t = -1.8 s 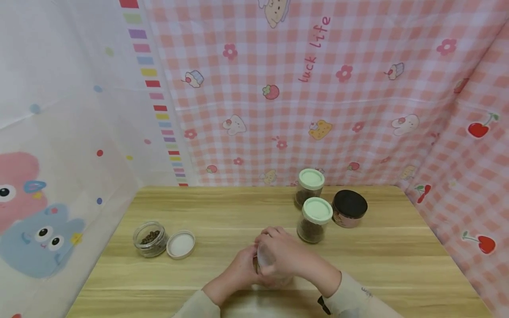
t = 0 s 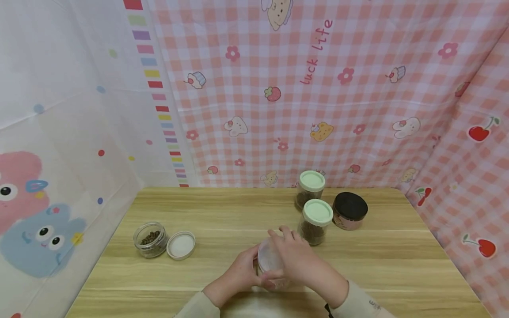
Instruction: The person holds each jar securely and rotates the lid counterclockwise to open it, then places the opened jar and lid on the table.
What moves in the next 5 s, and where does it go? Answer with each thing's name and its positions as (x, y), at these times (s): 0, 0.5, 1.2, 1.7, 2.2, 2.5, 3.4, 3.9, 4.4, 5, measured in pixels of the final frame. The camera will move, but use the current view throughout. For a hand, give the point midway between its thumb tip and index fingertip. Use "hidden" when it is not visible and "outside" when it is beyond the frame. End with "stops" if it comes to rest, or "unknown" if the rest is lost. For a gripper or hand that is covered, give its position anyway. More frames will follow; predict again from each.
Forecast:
clear plastic lid: (274, 256) (273, 260) (275, 260) (274, 260) (274, 256) (274, 259) (273, 256) (273, 257) (273, 256) (298, 243)
right hand: (263, 250) (260, 259) (261, 257) (261, 261) (265, 249) (261, 259) (264, 248) (260, 255) (265, 250) (289, 238)

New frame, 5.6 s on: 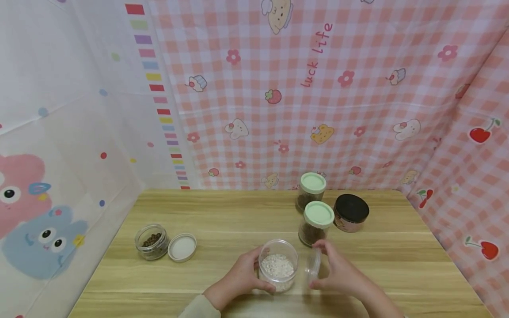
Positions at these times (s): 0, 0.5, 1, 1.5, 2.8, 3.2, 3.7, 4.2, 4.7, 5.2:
clear plastic jar of white flakes: (278, 266) (278, 266) (279, 266) hidden (279, 266) (274, 265) (263, 261) (251, 256) (239, 245) (229, 230)
clear plastic lid: (314, 266) (309, 271) (312, 278) (313, 279) (311, 276) (307, 276) (296, 271) (283, 265) (272, 254) (260, 239)
right hand: (306, 258) (307, 263) (311, 269) (310, 274) (309, 271) (306, 271) (294, 267) (283, 261) (271, 250) (260, 234)

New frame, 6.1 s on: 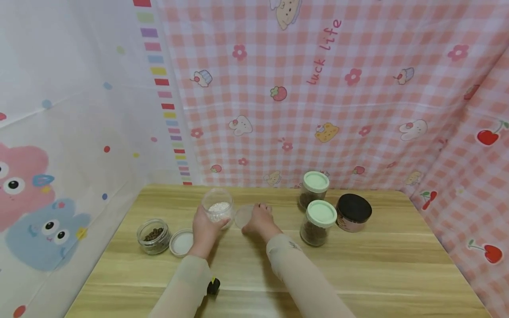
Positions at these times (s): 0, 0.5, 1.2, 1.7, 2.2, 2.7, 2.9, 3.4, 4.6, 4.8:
left hand: (218, 207) (216, 204) (216, 205) (216, 205) (216, 198) (252, 222) (258, 230) (282, 230) (308, 217) (309, 216)
right hand: (249, 215) (247, 212) (246, 211) (246, 215) (256, 234) (305, 268) (332, 265) (343, 239) (323, 223) (323, 222)

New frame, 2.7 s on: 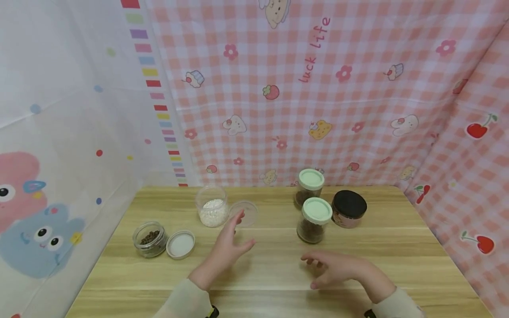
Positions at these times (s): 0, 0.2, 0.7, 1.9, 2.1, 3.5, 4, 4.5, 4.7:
tall clear jar with dark contents: (313, 228) (313, 228) (313, 228) (313, 228) (313, 228) (300, 239) (289, 249) (279, 255) (275, 258)
mint green lid: (317, 209) (317, 209) (317, 209) (317, 210) (317, 210) (303, 221) (291, 230) (280, 236) (276, 239)
left hand: (248, 221) (254, 229) (278, 229) (304, 214) (305, 213) (293, 225) (281, 234) (270, 241) (266, 243)
right hand: (302, 265) (329, 261) (339, 235) (320, 219) (319, 219) (303, 228) (292, 237) (281, 244) (278, 247)

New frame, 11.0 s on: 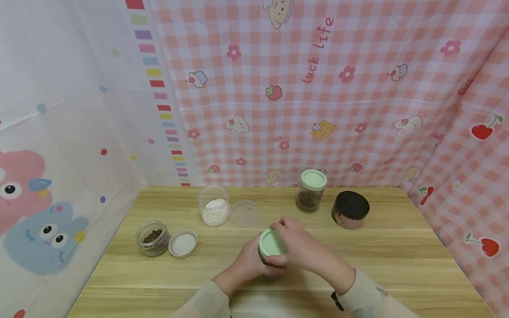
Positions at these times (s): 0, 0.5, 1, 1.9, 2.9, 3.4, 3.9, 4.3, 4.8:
right hand: (266, 240) (263, 240) (263, 248) (261, 252) (257, 244) (263, 249) (264, 240) (260, 246) (262, 246)

